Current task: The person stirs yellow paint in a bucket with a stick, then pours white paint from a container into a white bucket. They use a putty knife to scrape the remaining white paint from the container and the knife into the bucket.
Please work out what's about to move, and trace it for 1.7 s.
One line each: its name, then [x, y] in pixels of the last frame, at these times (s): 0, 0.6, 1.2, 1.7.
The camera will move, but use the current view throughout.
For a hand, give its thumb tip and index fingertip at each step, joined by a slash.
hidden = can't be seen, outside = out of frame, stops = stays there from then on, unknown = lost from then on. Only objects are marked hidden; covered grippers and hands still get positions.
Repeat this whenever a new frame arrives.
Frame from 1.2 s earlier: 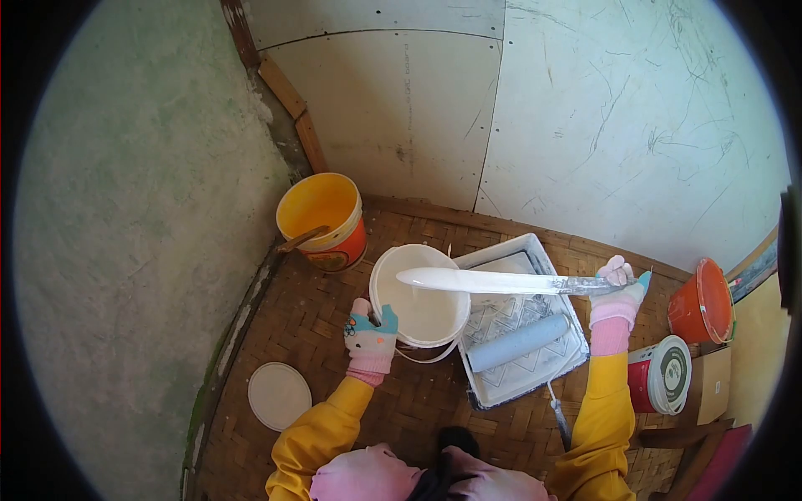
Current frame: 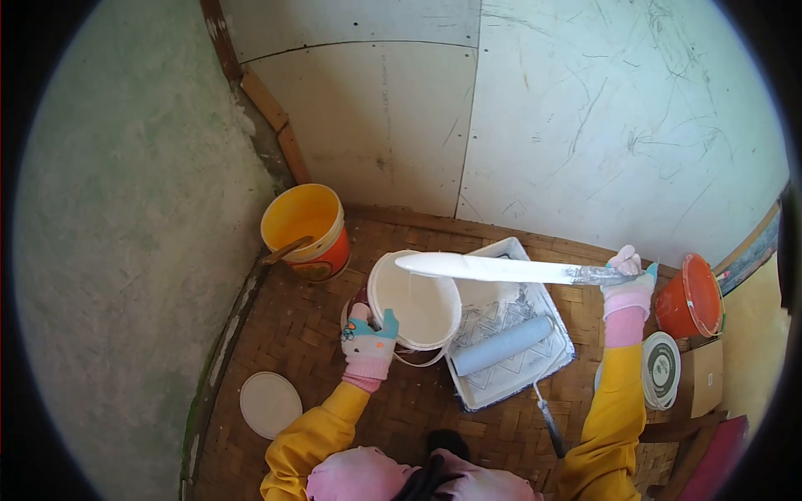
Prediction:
white paint bucket: [414, 302] [406, 302] [371, 314] [370, 317]
long flat paint-coated stirring stick: [514, 269] [572, 262] [572, 261] [550, 266]
left hand: [386, 311]/[374, 322] [375, 312]/[364, 322] [329, 328]/[328, 340] [330, 331]/[326, 342]
right hand: [658, 266]/[641, 268] [693, 274]/[675, 267] [674, 234]/[641, 229] [642, 230]/[602, 234]

